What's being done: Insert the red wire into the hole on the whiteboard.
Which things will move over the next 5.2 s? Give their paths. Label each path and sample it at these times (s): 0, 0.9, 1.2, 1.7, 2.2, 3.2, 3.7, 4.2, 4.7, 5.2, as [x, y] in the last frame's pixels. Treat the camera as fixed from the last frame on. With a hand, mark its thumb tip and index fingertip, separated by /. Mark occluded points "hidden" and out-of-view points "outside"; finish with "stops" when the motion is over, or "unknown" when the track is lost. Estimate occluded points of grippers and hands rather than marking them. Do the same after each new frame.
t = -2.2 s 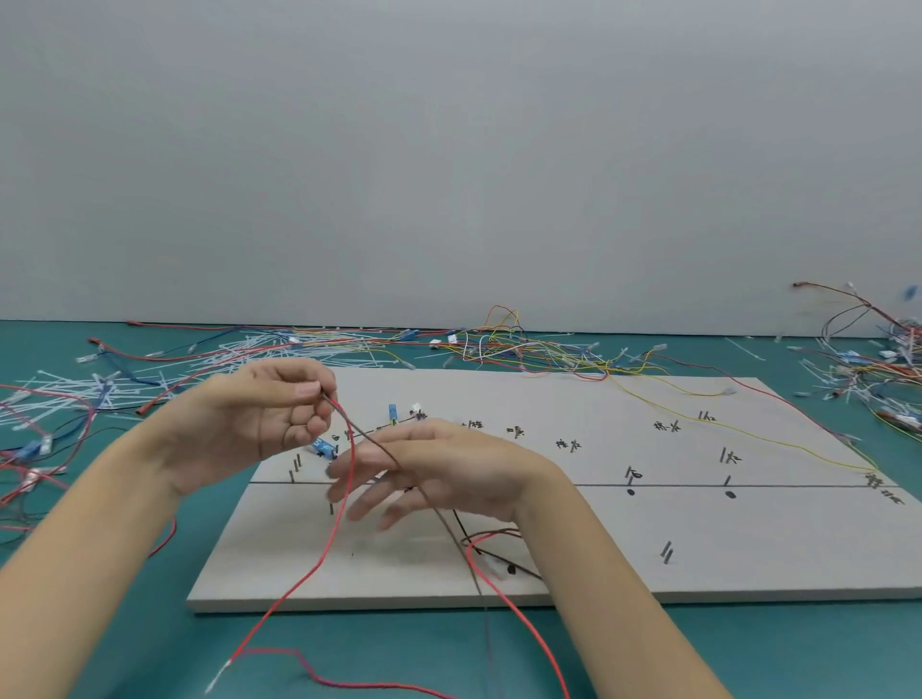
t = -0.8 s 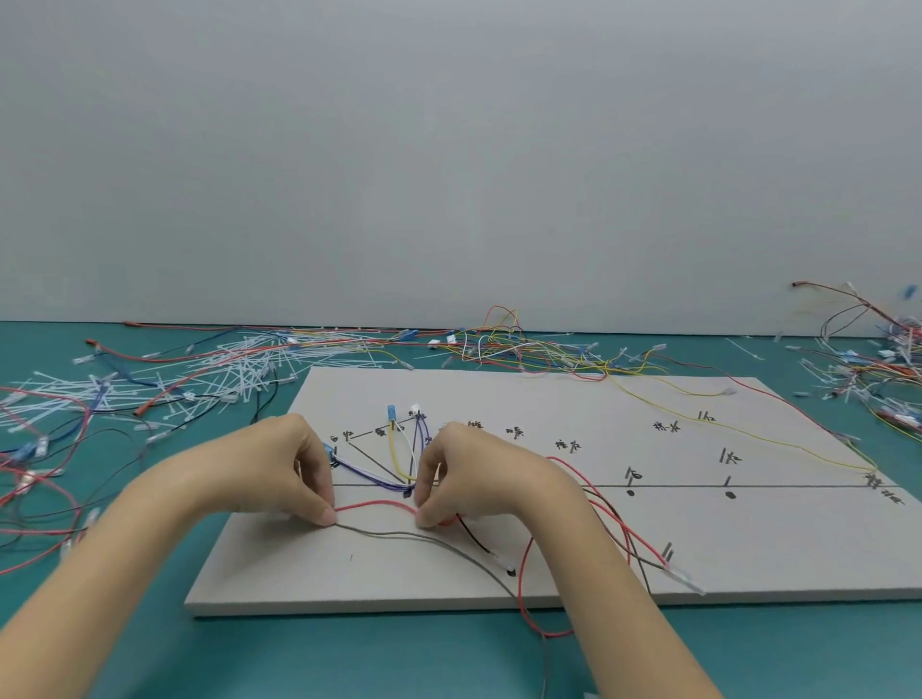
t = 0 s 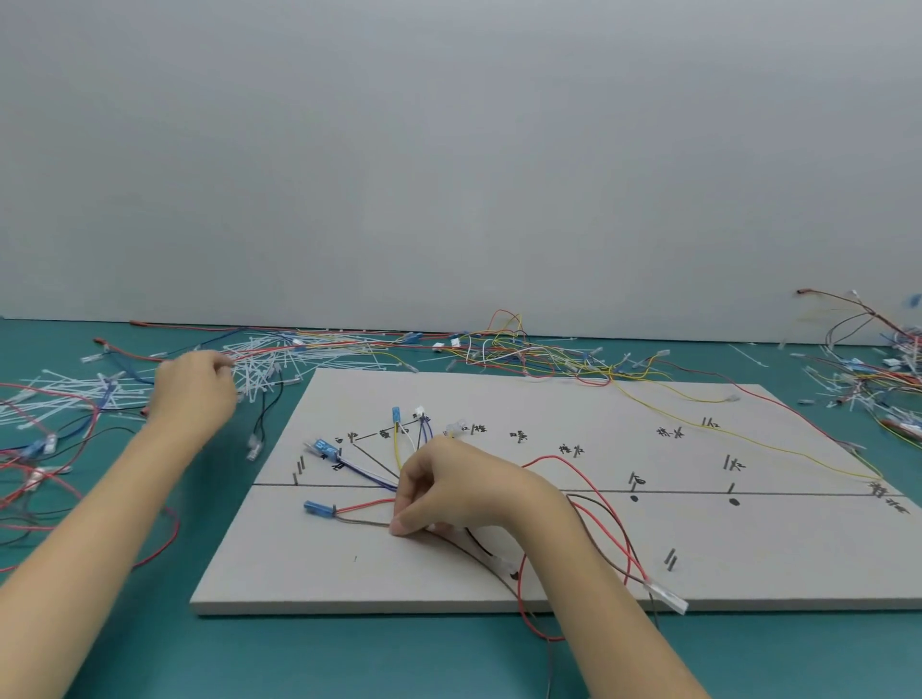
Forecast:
red and brown branched wire harness with blue connector: [556, 460] [563, 459] [550, 522] stops
single red wire with blue and brown terminals: [274, 350] [275, 349] [349, 374] [402, 402] [400, 411] [374, 470] [474, 439] [521, 382] [533, 392] [528, 404]
left hand: [221, 370]/[228, 368] [197, 390]/[201, 383] [348, 373]/[348, 370] [435, 458]/[452, 453] [377, 419]/[395, 403] [402, 426]/[417, 367] [264, 318]/[290, 331] [287, 363]/[283, 358] [286, 447]/[305, 441] [287, 459]/[296, 460]
right hand: [391, 525]/[403, 520] [388, 524]/[400, 518] [402, 412]/[391, 436] [417, 428]/[404, 402] [422, 427]/[398, 417] [439, 365]/[414, 402] [428, 395]/[451, 448] [487, 373]/[513, 400] [506, 387]/[526, 399] [492, 403]/[503, 419]

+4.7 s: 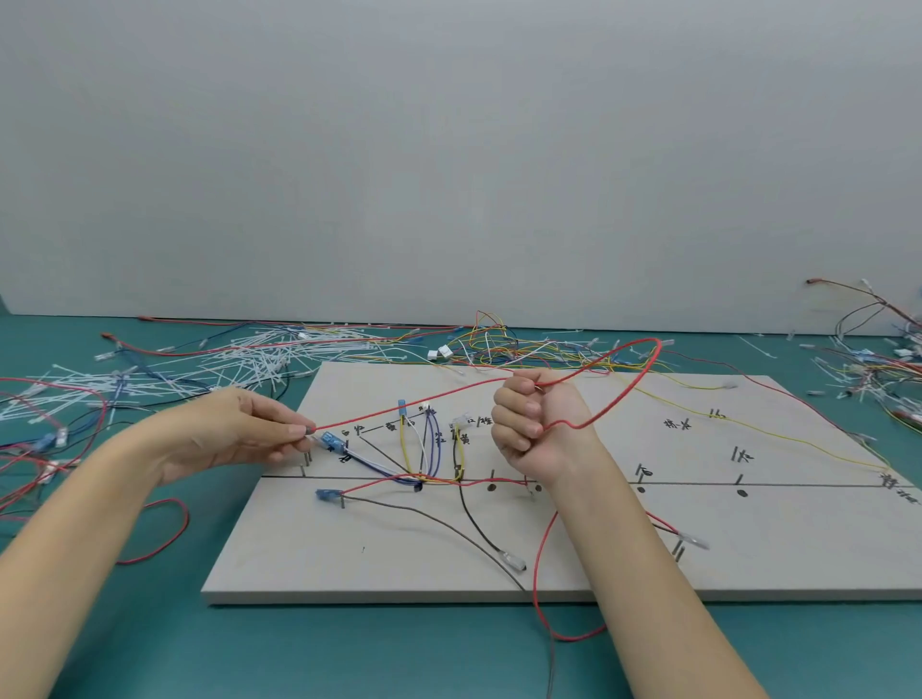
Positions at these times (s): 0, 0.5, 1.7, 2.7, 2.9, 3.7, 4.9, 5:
red and brown branched wire harness with blue connector: [555, 516] [555, 516] [555, 516] [555, 516] [555, 516] [565, 500] [437, 541] [440, 543]
single red wire with blue and brown terminals: [540, 383] [535, 395] [494, 381] [490, 351] [498, 361] [506, 437] [509, 446] [511, 445]
left hand: [293, 440]/[312, 433] [294, 451]/[303, 452] [301, 465]/[308, 462] [325, 435]/[303, 441] [324, 435]/[303, 442] [413, 488]/[415, 480] [254, 525]/[282, 515] [248, 540]/[285, 512]
right hand: [512, 379]/[532, 390] [498, 396]/[509, 411] [494, 389]/[482, 406] [477, 342]/[481, 360] [481, 365]/[496, 371] [510, 427]/[502, 435] [516, 442]/[506, 450] [518, 441]/[511, 450]

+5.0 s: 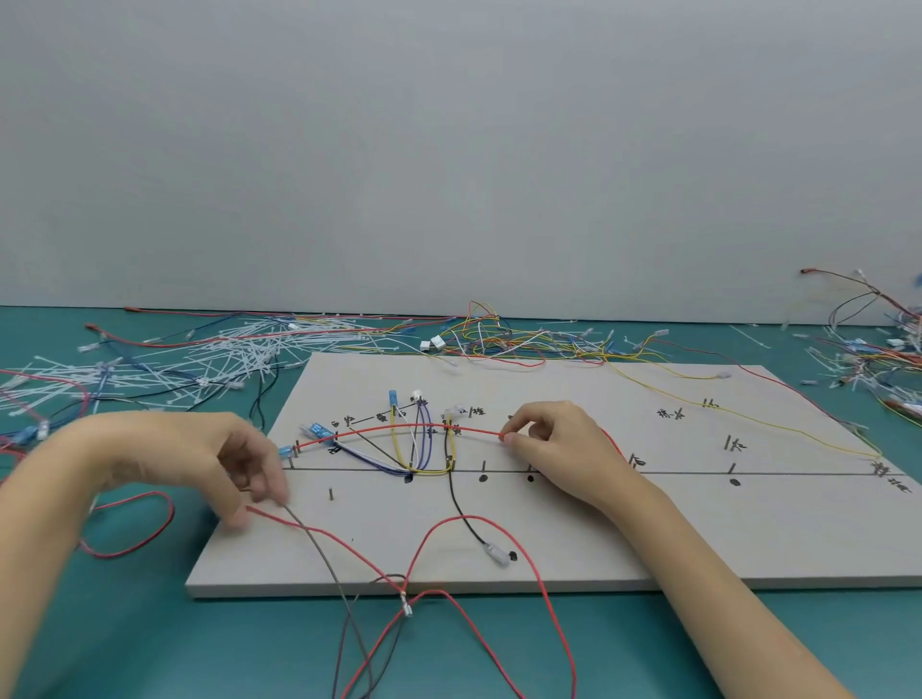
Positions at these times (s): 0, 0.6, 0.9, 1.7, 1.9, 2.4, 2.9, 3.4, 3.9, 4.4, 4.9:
single red wire with blue and brown terminals: [503, 435] [512, 417] [517, 412] [525, 489] [528, 487] [530, 516] [532, 518] [532, 519] [532, 499] [536, 466] [538, 469]
left hand: [233, 533]/[272, 504] [323, 440]/[338, 433] [324, 441]/[333, 437] [354, 446]/[337, 457] [388, 463]/[375, 475] [425, 472]/[405, 477] [423, 471]/[406, 463] [423, 472]/[411, 467] [423, 469]/[411, 468] [425, 467]/[416, 467] [426, 462]/[434, 471]
right hand: [510, 432]/[503, 441] [519, 413]/[510, 419] [520, 407]/[513, 408] [528, 489]/[526, 491] [528, 484]/[526, 490] [552, 433]/[568, 450] [600, 380]/[610, 340] [625, 447]/[620, 456] [680, 418]/[668, 404] [711, 421]/[701, 411] [734, 441]/[727, 441]

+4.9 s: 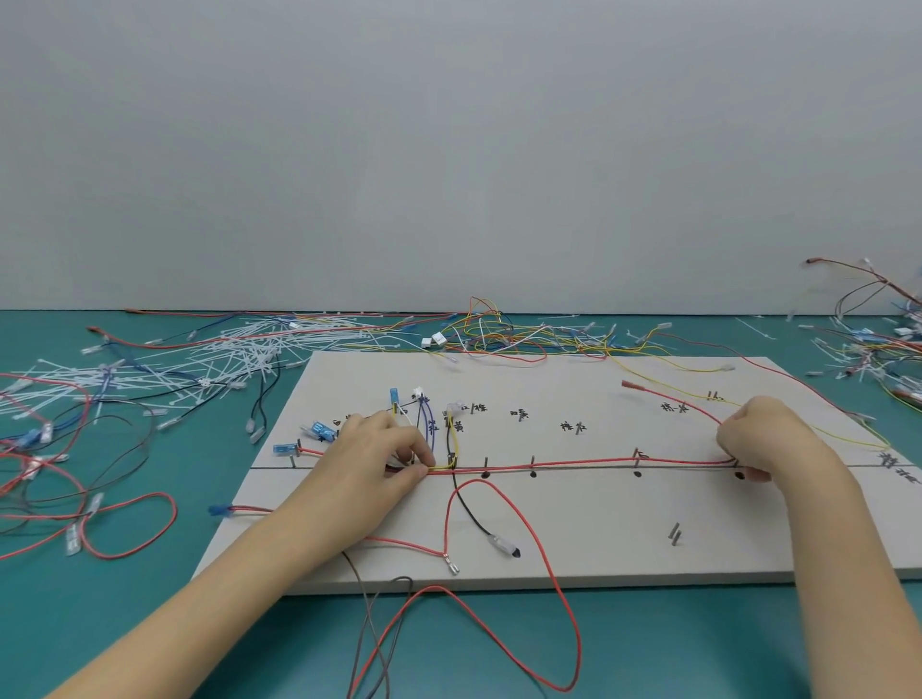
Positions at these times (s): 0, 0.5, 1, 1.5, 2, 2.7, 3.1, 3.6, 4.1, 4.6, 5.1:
single red wire with blue and brown terminals: [542, 466] [541, 463] [541, 468] [541, 469] [542, 468] [540, 472] [540, 472] [540, 471] [540, 470] [539, 482] [540, 489]
right hand: [739, 434]/[732, 434] [740, 412]/[725, 407] [744, 429]/[731, 431] [750, 434]/[732, 437] [728, 414]/[725, 416] [698, 407]/[705, 400] [708, 404]/[718, 390] [706, 408]/[695, 409] [729, 401]/[719, 399] [726, 405]/[717, 404] [722, 392]/[722, 403]

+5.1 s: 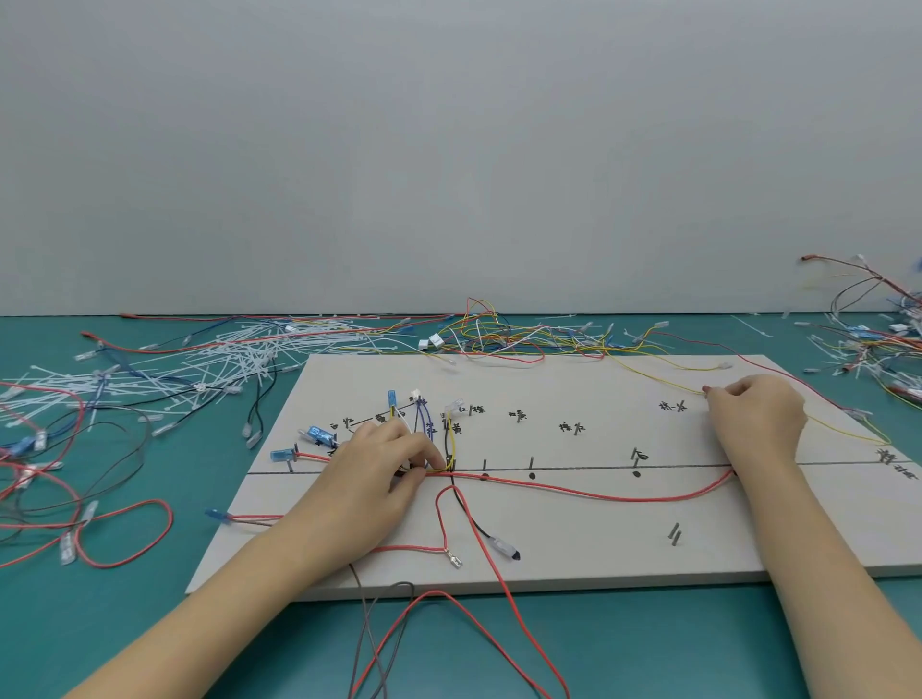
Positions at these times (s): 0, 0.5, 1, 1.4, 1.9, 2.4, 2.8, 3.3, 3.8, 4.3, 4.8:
left hand: [421, 465]/[446, 467] [421, 466]/[446, 468] [420, 466]/[447, 468] [420, 464]/[446, 466] [425, 465]/[443, 462] [419, 469]/[417, 471] stops
right hand: [720, 390]/[720, 401] [733, 395]/[719, 396] [722, 407]/[706, 411] [712, 417]/[710, 410] [714, 420]/[711, 416] [714, 428]/[728, 427] [717, 429]/[725, 416] [709, 429]/[716, 417] [711, 433]/[710, 426] [725, 434]/[717, 433] [733, 430]/[718, 419]

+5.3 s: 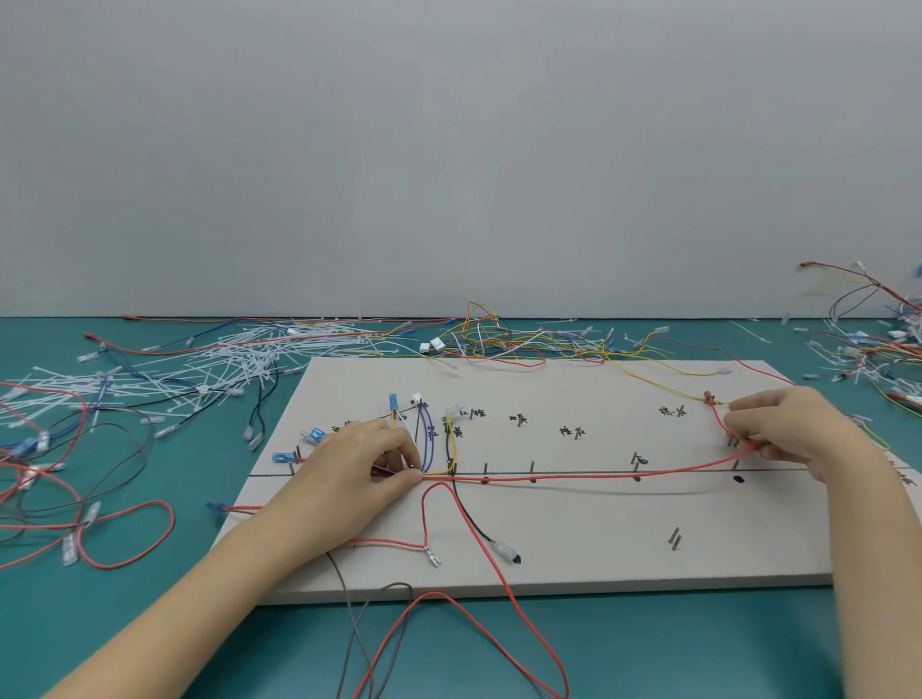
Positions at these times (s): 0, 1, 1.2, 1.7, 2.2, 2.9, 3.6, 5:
left hand: [422, 470]/[416, 470] [422, 469]/[418, 469] [422, 470]/[418, 470] [421, 471]/[417, 471] [421, 470]/[417, 471] [421, 470]/[417, 471] [421, 474]/[418, 470] [385, 414]/[388, 422]
right hand: [736, 432]/[726, 419] [769, 439]/[722, 410] [768, 443]/[726, 416] [770, 460]/[747, 445] [744, 442]/[748, 446] [728, 450]/[723, 436] [713, 391]/[708, 396] [614, 367]/[617, 389]

